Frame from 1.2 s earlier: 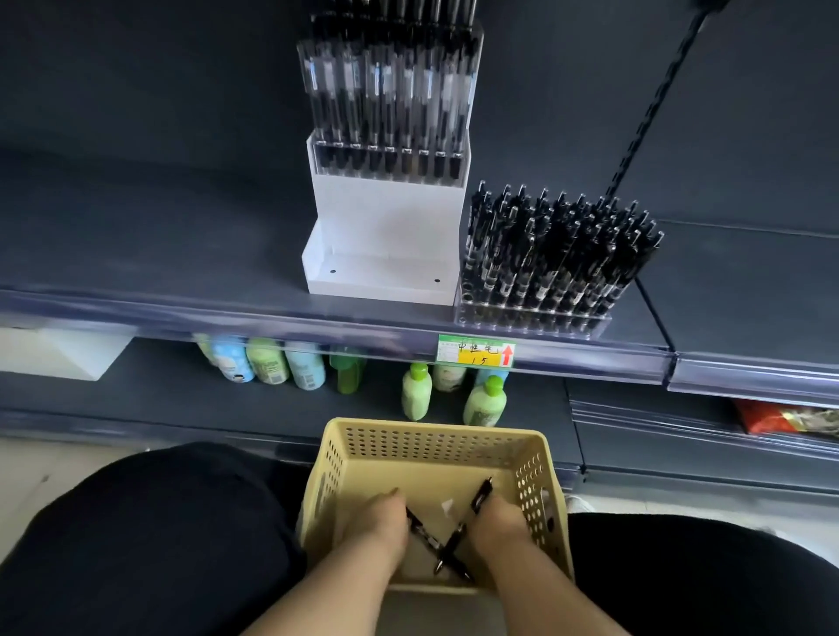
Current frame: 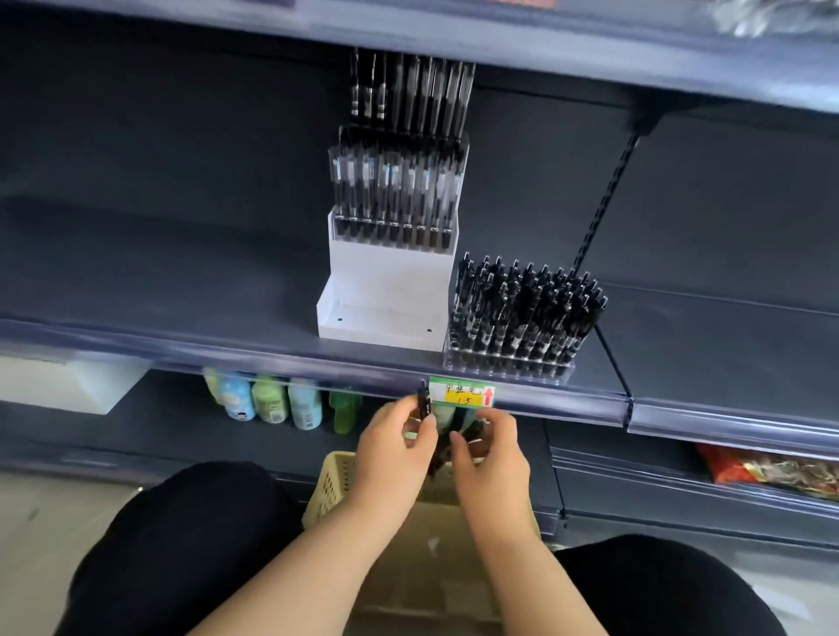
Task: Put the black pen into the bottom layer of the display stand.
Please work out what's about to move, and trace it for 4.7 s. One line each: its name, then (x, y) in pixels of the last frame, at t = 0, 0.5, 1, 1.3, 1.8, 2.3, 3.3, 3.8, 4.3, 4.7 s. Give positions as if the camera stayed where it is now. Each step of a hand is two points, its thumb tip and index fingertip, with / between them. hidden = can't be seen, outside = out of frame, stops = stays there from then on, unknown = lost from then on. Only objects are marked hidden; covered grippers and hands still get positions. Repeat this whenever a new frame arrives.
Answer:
black pen: (427, 422) (421, 278) (418, 269) (418, 270) (421, 274) (433, 281) (459, 305) hidden hidden hidden
black pen: (460, 441) (468, 267) (469, 277) (467, 278) (461, 294) hidden hidden hidden hidden hidden
left hand: (430, 414)/(428, 395) (423, 266)/(424, 252) (415, 251)/(419, 242) (416, 254)/(421, 245) (420, 259)/(423, 250) (436, 274)/(436, 253) (465, 306)/(460, 297) (450, 319)/(440, 308) (461, 353)/(437, 350) (469, 350)/(435, 349)
right hand: (453, 433)/(466, 416) (486, 234)/(478, 227) (467, 252)/(466, 244) (464, 250)/(466, 243) (465, 265)/(461, 264) (478, 254)/(461, 250) (488, 247)/(468, 239) (493, 264)/(468, 252) (624, 371)/(609, 351) (545, 373)/(557, 349)

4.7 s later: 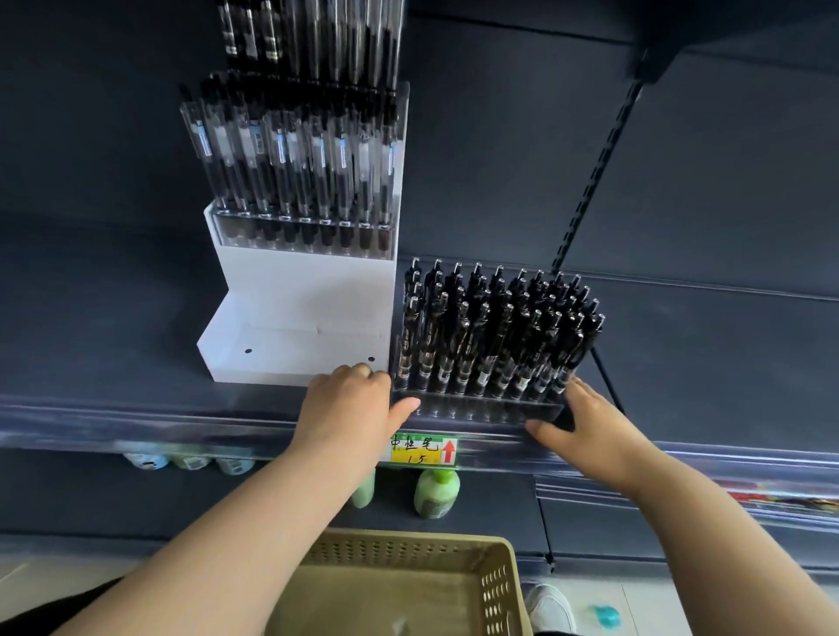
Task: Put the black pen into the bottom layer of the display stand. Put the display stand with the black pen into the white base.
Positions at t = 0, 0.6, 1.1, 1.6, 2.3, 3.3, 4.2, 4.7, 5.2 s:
clear display stand of black pens: (492, 344) (516, 344) (472, 290) (311, 259) (301, 287) (310, 296) stops
left hand: (420, 392)/(377, 389) (440, 390)/(401, 395) (376, 352)/(341, 371) (211, 316)/(195, 335) (218, 332)/(200, 348) (225, 335)/(208, 331) (175, 290)/(230, 221) (155, 311)/(214, 224) (142, 306)/(198, 236)
right hand: (523, 417)/(539, 376) (549, 410)/(573, 415) (516, 368)/(570, 374) (360, 328)/(403, 315) (342, 344)/(389, 328) (346, 355)/(383, 306) (351, 356)/(392, 297) stops

